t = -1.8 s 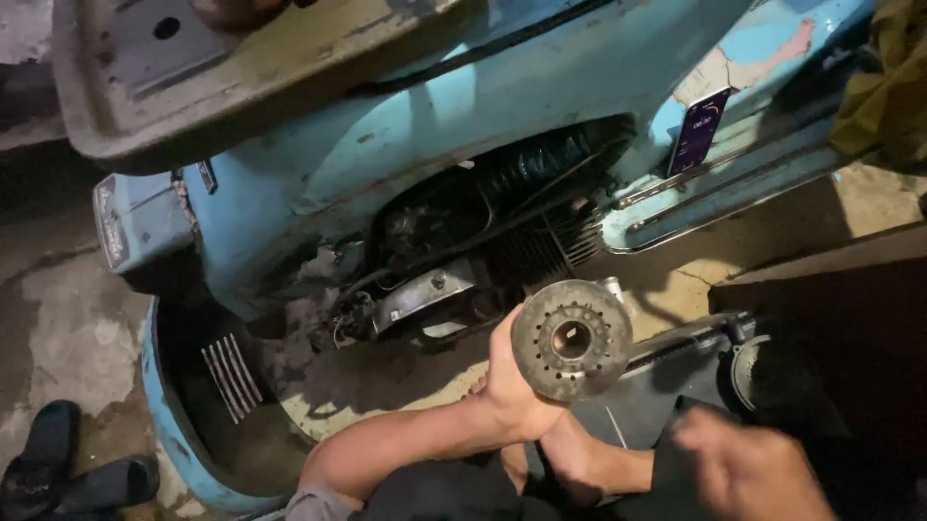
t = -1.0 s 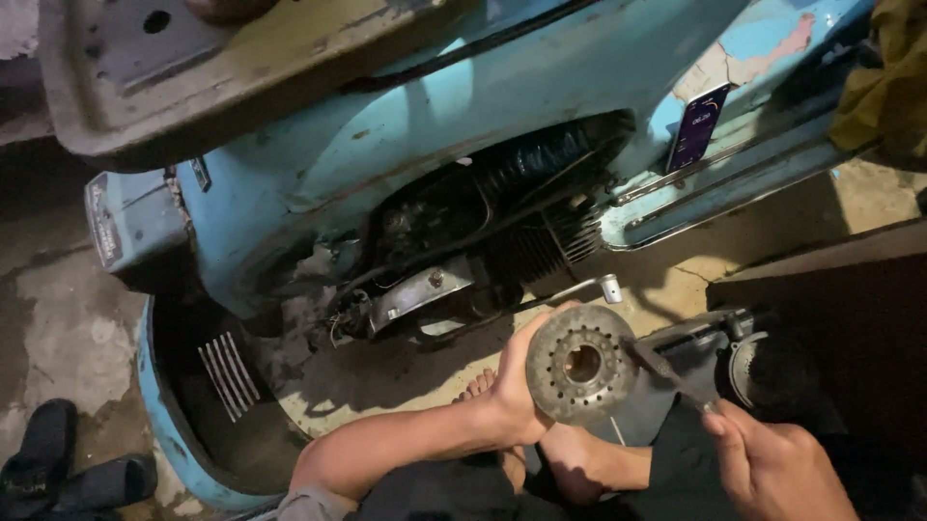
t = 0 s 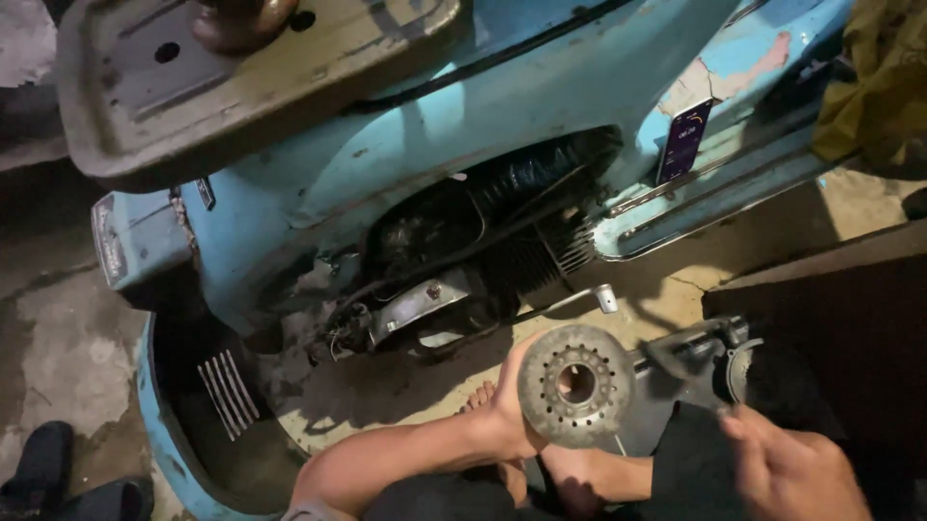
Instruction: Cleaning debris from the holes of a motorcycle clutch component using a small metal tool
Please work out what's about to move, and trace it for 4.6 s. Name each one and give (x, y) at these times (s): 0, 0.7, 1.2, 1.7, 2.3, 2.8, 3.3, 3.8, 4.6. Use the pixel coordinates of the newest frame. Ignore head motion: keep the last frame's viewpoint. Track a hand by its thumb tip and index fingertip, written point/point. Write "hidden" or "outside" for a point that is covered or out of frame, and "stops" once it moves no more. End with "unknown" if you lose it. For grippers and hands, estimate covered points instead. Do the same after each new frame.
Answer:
round perforated metal clutch: (577, 384) (591, 388) (583, 383) (566, 374) (555, 372) (545, 369) (549, 364) (538, 361) (535, 360)
small dark wire brush: (685, 376) (643, 377) (648, 381) (636, 372) (617, 357) (608, 404) (621, 362) (604, 385) (587, 426)
left hand: (581, 389)/(592, 341) (593, 384)/(597, 359) (593, 388)/(598, 345) (580, 411)/(583, 332) (576, 408)/(579, 339) (571, 404)/(574, 343) (576, 398)/(579, 346) (569, 394)/(572, 350) (567, 381)/(570, 350)
right hand: (751, 442)/(735, 425) (697, 431)/(679, 416) (702, 437)/(689, 427) (679, 427)/(666, 423) (651, 407)/(639, 410) (645, 458)/(635, 468) (654, 414)/(643, 423) (655, 437)/(640, 429) (628, 468)/(626, 476)

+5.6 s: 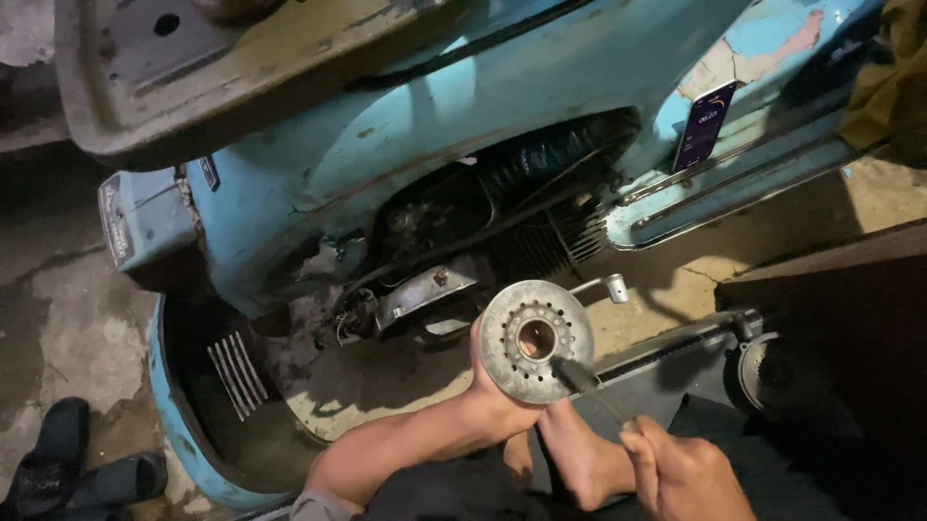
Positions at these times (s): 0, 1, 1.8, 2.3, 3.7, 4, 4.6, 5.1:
round perforated metal clutch: (536, 340) (548, 347) (565, 362) (567, 362) (586, 397) (589, 404) (579, 382) (581, 384)
small dark wire brush: (595, 392) (634, 367) (642, 369) (648, 363) (659, 381) (666, 385) (675, 406) (629, 347)
left hand: (570, 360)/(574, 345) (577, 359)/(578, 359) (577, 354)/(574, 363) (583, 350)/(578, 362) (595, 381)/(592, 380) (600, 356)/(615, 369) (587, 348)/(595, 362) (580, 352)/(584, 354)
right hand: (635, 439)/(633, 442) (687, 431)/(670, 412) (696, 434)/(677, 414) (708, 431)/(688, 410) (711, 421)/(720, 425) (720, 419)/(722, 415) (719, 446)/(711, 453) (678, 382)/(684, 419)

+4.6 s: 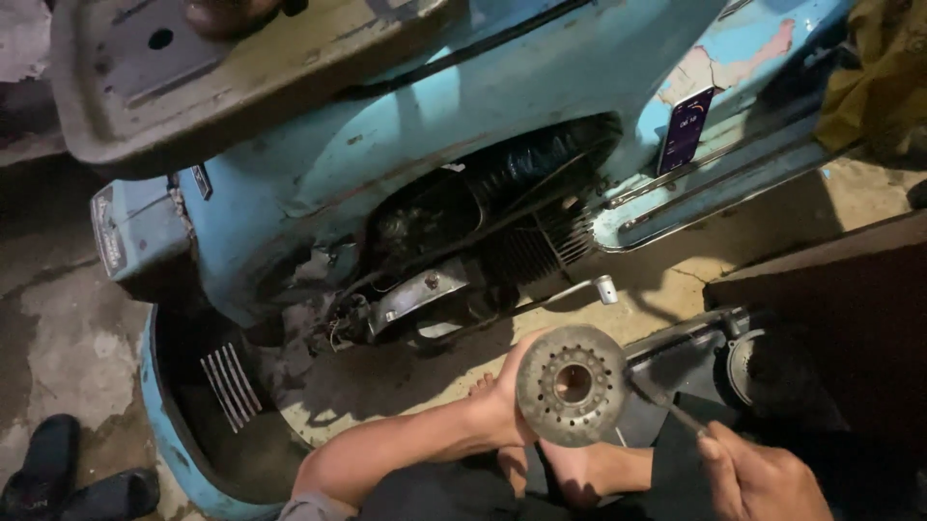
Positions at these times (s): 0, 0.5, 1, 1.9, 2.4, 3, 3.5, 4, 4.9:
round perforated metal clutch: (574, 384) (576, 385) (572, 388) (570, 371) (551, 369) (549, 355) (550, 351) (544, 352) (555, 343)
small dark wire brush: (669, 407) (622, 348) (634, 361) (639, 378) (609, 417) (571, 414) (559, 408) (584, 419) (576, 392)
left hand: (581, 350)/(589, 363) (575, 354)/(578, 355) (570, 331)/(561, 360) (573, 366)/(585, 316) (569, 357)/(563, 342) (565, 337)/(563, 324) (542, 313)/(547, 314) (516, 312)/(525, 319) (516, 305)/(546, 304)
right hand: (714, 445)/(706, 452) (671, 382)/(678, 418) (675, 405)/(666, 419) (682, 432)/(663, 423) (658, 461)/(651, 469) (620, 456)/(609, 460) (606, 442)/(602, 447) (628, 447)/(633, 452) (626, 430)/(624, 431)

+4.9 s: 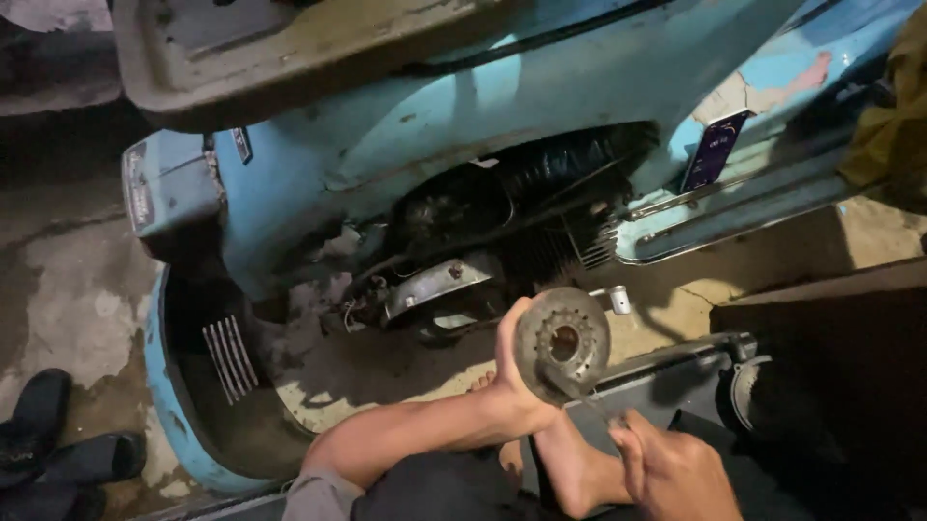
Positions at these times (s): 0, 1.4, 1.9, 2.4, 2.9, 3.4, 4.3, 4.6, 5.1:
round perforated metal clutch: (563, 344) (559, 350) (560, 352) (558, 353) (555, 354) (569, 361) stops
small dark wire brush: (578, 395) (602, 399) (616, 382) (622, 363) (620, 372) (584, 427) (585, 421) (588, 422) (582, 411)
left hand: (527, 304)/(558, 305) (534, 307)/(549, 327) (539, 310)/(549, 332) (543, 312)/(552, 334) (542, 312)/(549, 335) (544, 316)/(549, 337) (544, 316)/(562, 326) (545, 316)/(561, 332) (543, 311)/(557, 316)
right hand: (626, 435)/(623, 436) (653, 455)/(635, 444) (669, 443)/(650, 430) (671, 417)/(663, 416) (672, 428)/(657, 410) (619, 464)/(610, 458) (630, 460)/(626, 461) (634, 464)/(627, 465) (623, 452)/(621, 458)

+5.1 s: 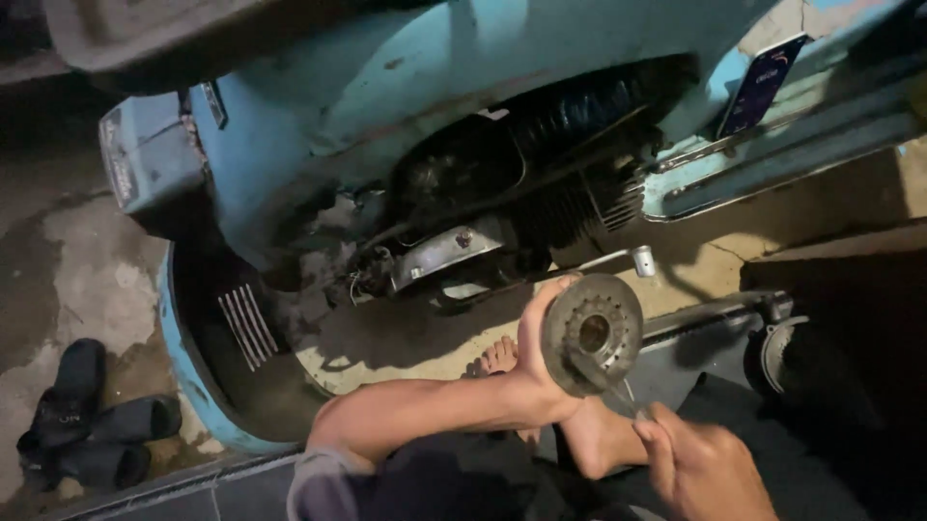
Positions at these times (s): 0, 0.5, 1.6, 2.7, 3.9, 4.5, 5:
round perforated metal clutch: (592, 334) (575, 327) (576, 325) (591, 320) (578, 316) (577, 318) (581, 325)
small dark wire brush: (608, 386) (642, 381) (642, 383) (631, 332) (605, 362) (629, 333) (584, 357)
left hand: (566, 283)/(581, 289) (552, 286)/(563, 286) (585, 320)/(558, 279) (557, 287)/(590, 279) (541, 284)/(580, 274) (535, 293)/(555, 289) (539, 295)/(568, 297)
right hand: (652, 431)/(649, 437) (704, 439)/(691, 414) (685, 467)/(691, 422) (656, 425)/(662, 365) (644, 451)/(636, 402) (664, 438)/(663, 376) (632, 436)/(618, 388)

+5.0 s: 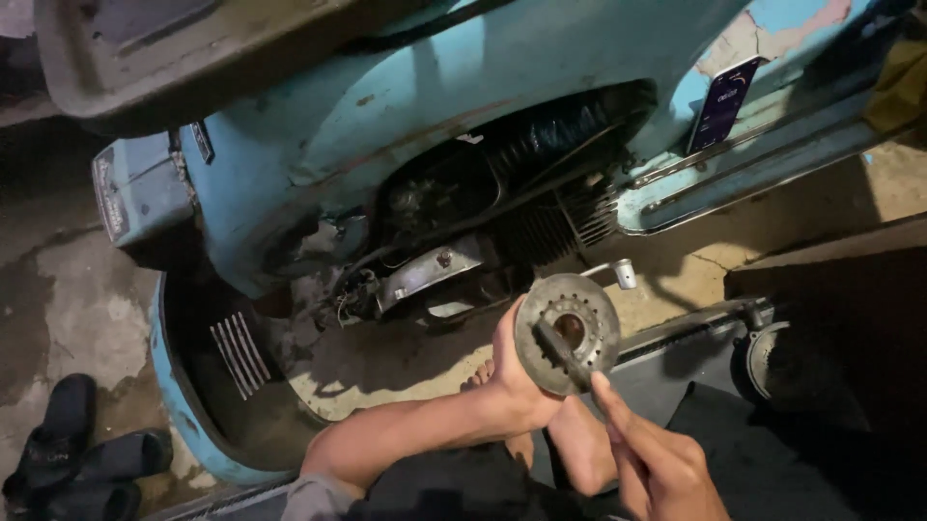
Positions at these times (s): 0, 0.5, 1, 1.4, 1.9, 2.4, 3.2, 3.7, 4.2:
round perforated metal clutch: (568, 333) (579, 338) (586, 344) (581, 346) (584, 346) (588, 352) (587, 353) (579, 347) (598, 343)
small dark wire brush: (572, 365) (589, 358) (599, 366) (602, 365) (607, 362) (616, 375) (611, 363) (638, 360) (649, 336)
left hand: (526, 305)/(554, 305) (543, 309)/(578, 312) (555, 306)/(579, 302) (557, 294)/(574, 307) (553, 299)/(581, 297) (575, 311)/(594, 319) (560, 306)/(585, 310) (551, 303)/(580, 309) (560, 305)/(588, 291)
right hand: (621, 442)/(605, 395) (647, 447)/(620, 384) (648, 448)/(632, 392) (662, 450)/(641, 389) (657, 456)/(639, 386) (669, 459)/(659, 425) (697, 463)/(657, 392) (705, 463)/(685, 406) (691, 422)/(680, 366)

